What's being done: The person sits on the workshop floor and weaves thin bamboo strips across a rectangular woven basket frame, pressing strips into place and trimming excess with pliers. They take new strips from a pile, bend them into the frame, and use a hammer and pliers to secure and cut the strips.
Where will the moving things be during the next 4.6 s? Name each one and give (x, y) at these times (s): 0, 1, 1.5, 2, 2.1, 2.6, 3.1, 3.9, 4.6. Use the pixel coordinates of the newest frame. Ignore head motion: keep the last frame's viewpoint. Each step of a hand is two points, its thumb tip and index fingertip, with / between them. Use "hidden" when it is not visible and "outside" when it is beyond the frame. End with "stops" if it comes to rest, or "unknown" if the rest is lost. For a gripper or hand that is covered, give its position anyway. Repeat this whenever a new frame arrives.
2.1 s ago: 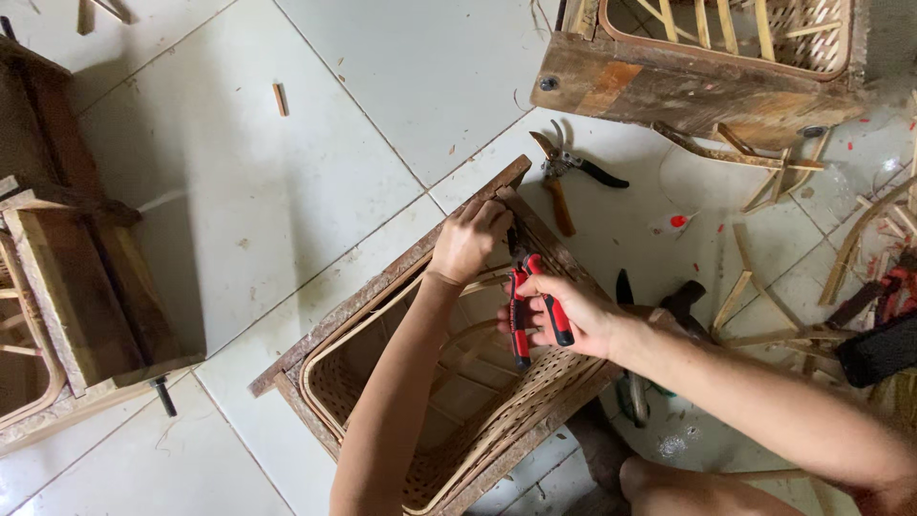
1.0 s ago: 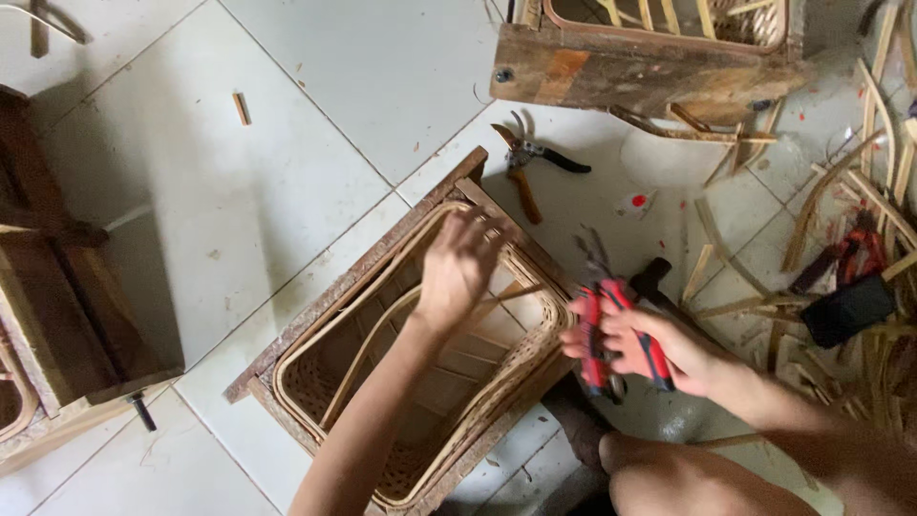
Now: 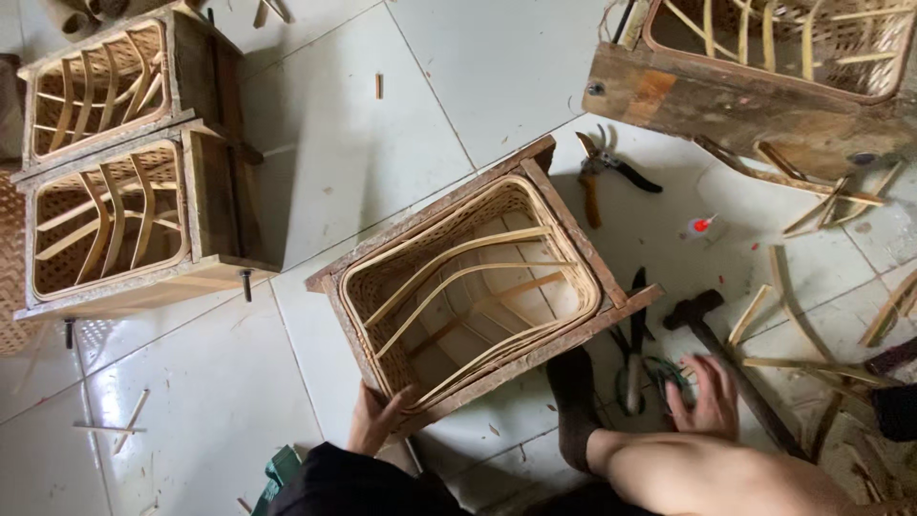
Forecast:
woven basket in wooden frame: (473, 294) (448, 272) (446, 273) (457, 270) (462, 265) (464, 259) (455, 263) (436, 276) (417, 274)
left hand: (401, 392)/(381, 373) (460, 352)/(467, 315) (466, 366)/(470, 331) (494, 344)/(500, 318) (502, 348)/(499, 320) (505, 348)/(503, 314) (493, 350)/(497, 312) (480, 360)/(489, 326) (475, 376)/(472, 342)
right hand: (665, 386)/(684, 353) (536, 361)/(522, 312) (534, 363)/(527, 328) (496, 276)/(486, 250) (489, 264)/(481, 247) (486, 264)/(500, 270) (507, 233)/(479, 216) (531, 374)/(513, 336) (732, 242)/(729, 231)

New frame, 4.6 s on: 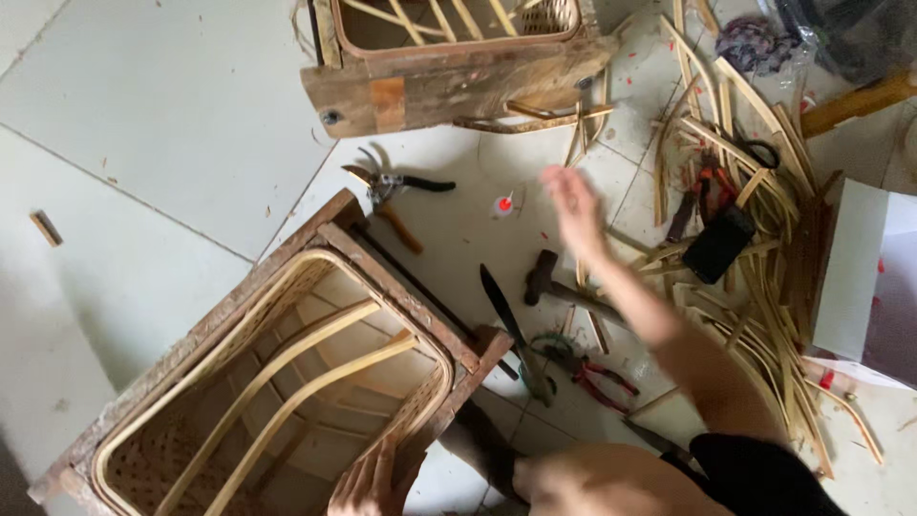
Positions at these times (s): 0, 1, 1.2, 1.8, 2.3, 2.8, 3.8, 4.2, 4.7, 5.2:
thin bamboo strip: hidden hidden (382, 342) (373, 342) (378, 331) (383, 327) (387, 329) (380, 336) (350, 359) (341, 344)
left hand: (411, 457)/(387, 427) (401, 449)/(390, 408) (412, 446)/(392, 410) (418, 445)/(393, 412) (250, 301)/(239, 289) (251, 303)/(225, 283) (246, 297)/(234, 289) (246, 297)/(235, 291) (235, 357)/(217, 333) (347, 486)/(323, 464)
right hand: (546, 193)/(538, 185) (361, 221)/(345, 200) (265, 227)/(247, 237) (289, 252)/(288, 269) (280, 262)/(279, 236) (288, 263)/(291, 237) (290, 266)/(299, 268) (275, 283)/(280, 283) (277, 289)/(278, 281) (499, 117)/(502, 95)

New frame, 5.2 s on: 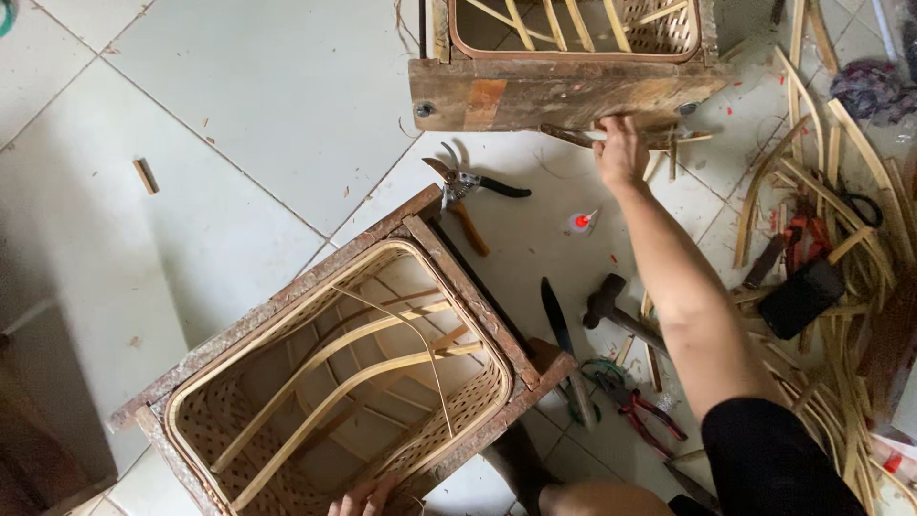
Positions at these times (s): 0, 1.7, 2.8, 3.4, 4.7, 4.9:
thin bamboo strip: (638, 139) (403, 365) (389, 390) stops
thin bamboo strip: hidden (665, 163) (665, 163) (695, 200) (329, 394) (331, 394)
clear plastic scrap: hidden hidden hidden (686, 177) (322, 411) (310, 407)
left hand: (395, 481)/(377, 456) (294, 343)/(279, 327) (229, 354)/(226, 349) (233, 357)/(231, 360) (249, 326)/(239, 317) (248, 326)/(239, 318)
right hand: (593, 135)/(601, 113) (346, 281)/(345, 268) (540, 175)/(538, 161) (704, 217)/(709, 212) (269, 309)/(275, 316) (271, 304)/(275, 313)

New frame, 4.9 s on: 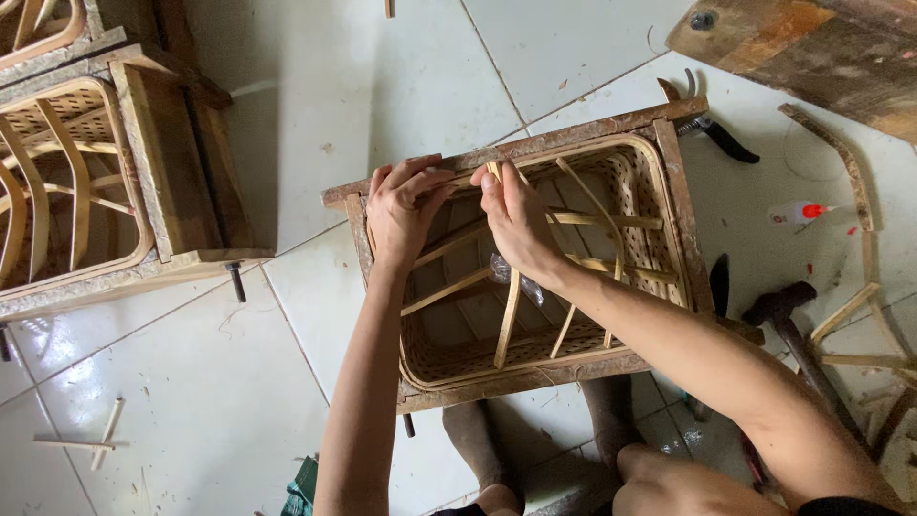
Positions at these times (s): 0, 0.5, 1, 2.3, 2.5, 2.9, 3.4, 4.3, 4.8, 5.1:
thin bamboo strip: (514, 280) (516, 279) (525, 276) (521, 279) (519, 277) (542, 291) stops
thin bamboo strip: (844, 312) (844, 312) (844, 312) (844, 312) (844, 312) (844, 312) (844, 312) (879, 339) (536, 308) (496, 300)
left hand: (452, 186)/(448, 174) (452, 186)/(447, 174) (451, 186)/(447, 174) (448, 187)/(447, 175) (450, 186)/(447, 175) (450, 187)/(447, 176) (419, 206)/(414, 191) (407, 215)/(403, 213) (438, 203)/(433, 193) (439, 201)/(435, 188)
right hand: (487, 174)/(478, 185) (488, 173)/(478, 183) (485, 193)/(485, 195) (477, 209)/(483, 196) (478, 219)/(482, 206) (534, 283)/(531, 241) (709, 450)/(700, 442) (911, 270)/(899, 272) (516, 174)/(502, 178) (463, 199)/(461, 204)

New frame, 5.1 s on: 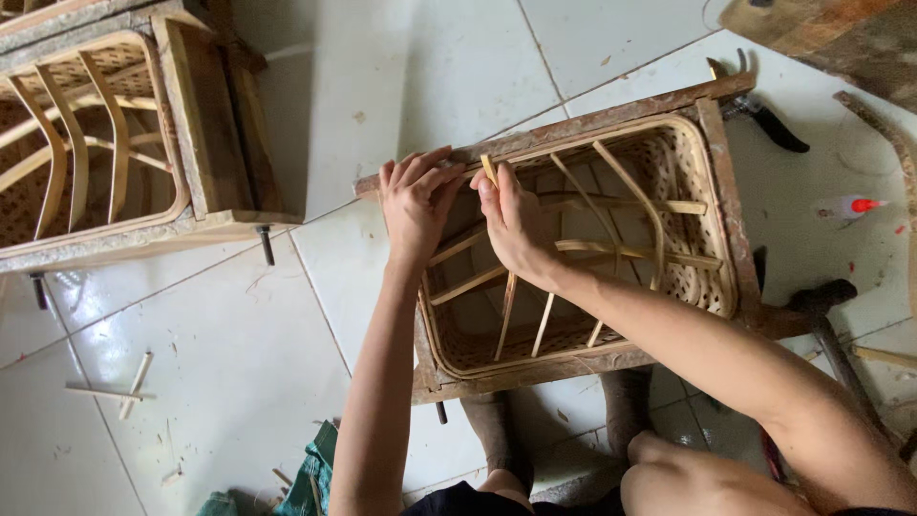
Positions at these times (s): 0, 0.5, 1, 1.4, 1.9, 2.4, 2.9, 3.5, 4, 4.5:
woven basket in wooden frame: (573, 248) (573, 248) (573, 248) (573, 248) (573, 242) (560, 253) (508, 266) (568, 231) (570, 236) (564, 229)
dark hammer: (835, 347) (835, 347) (835, 347) (835, 347) (835, 347) (835, 347) (892, 397) outside (507, 350) (499, 341)
thin bamboo strip: (512, 280) (518, 274) (516, 274) (511, 258) stops
left hand: (460, 179)/(457, 166) (458, 178)/(459, 163) (456, 179)/(459, 165) (410, 205)/(396, 176) (441, 333)/(410, 283) (425, 365)/(407, 327) (386, 360)/(375, 329) (399, 335)/(412, 314) (407, 321)/(423, 302) (409, 321)/(424, 302)
right hand: (484, 177)/(481, 183) (478, 199)/(480, 189) (485, 210)/(482, 205) (528, 231)/(521, 200) (773, 272)/(766, 261) (786, 329)/(794, 314) (786, 345)/(807, 334) (887, 286)/(885, 289) (509, 331)/(481, 302) (507, 327)/(476, 303)

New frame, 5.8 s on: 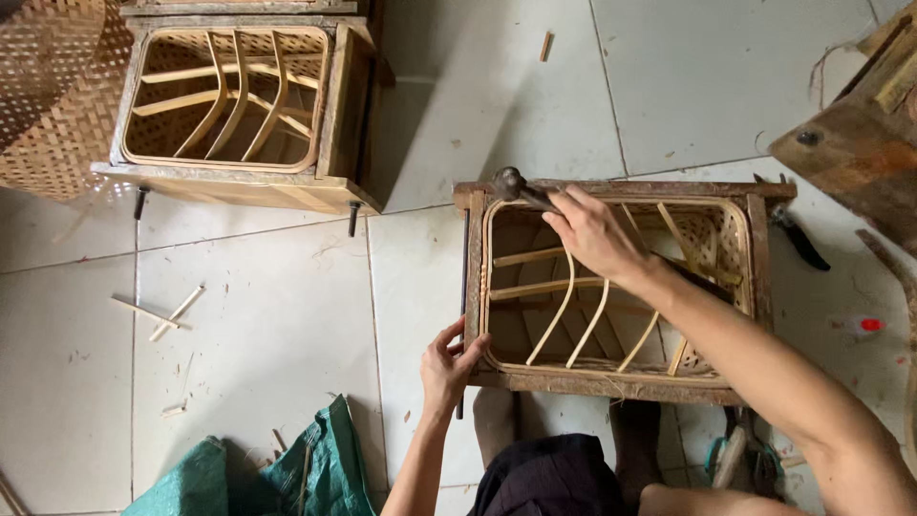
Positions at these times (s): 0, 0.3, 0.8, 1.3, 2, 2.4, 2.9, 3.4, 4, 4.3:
woven basket in wooden frame: (616, 290) (613, 289) (604, 301) (584, 301) (578, 302) (578, 301) (573, 299) (582, 301) stops
dark hammer: (580, 225) (586, 217) (701, 228) (822, 267) (813, 257) (838, 341) (851, 400) (815, 507) (818, 507) (792, 509)
left hand: (485, 337)/(463, 316) (483, 342)/(462, 320) (470, 348)/(457, 328) (459, 352)/(445, 334) (452, 354)/(438, 340) (458, 352)/(446, 337) (453, 352)/(443, 338) (491, 376)/(488, 344) (567, 413)/(587, 385) (568, 402)/(589, 393)
right hand: (546, 217)/(543, 207) (551, 216)/(550, 211) (678, 224)/(686, 200) (794, 265)/(807, 236) (775, 257)/(784, 234) (800, 341)/(811, 314) (806, 394)/(823, 365) (749, 491)/(762, 463) (777, 501)/(797, 506) (753, 503)/(776, 503)

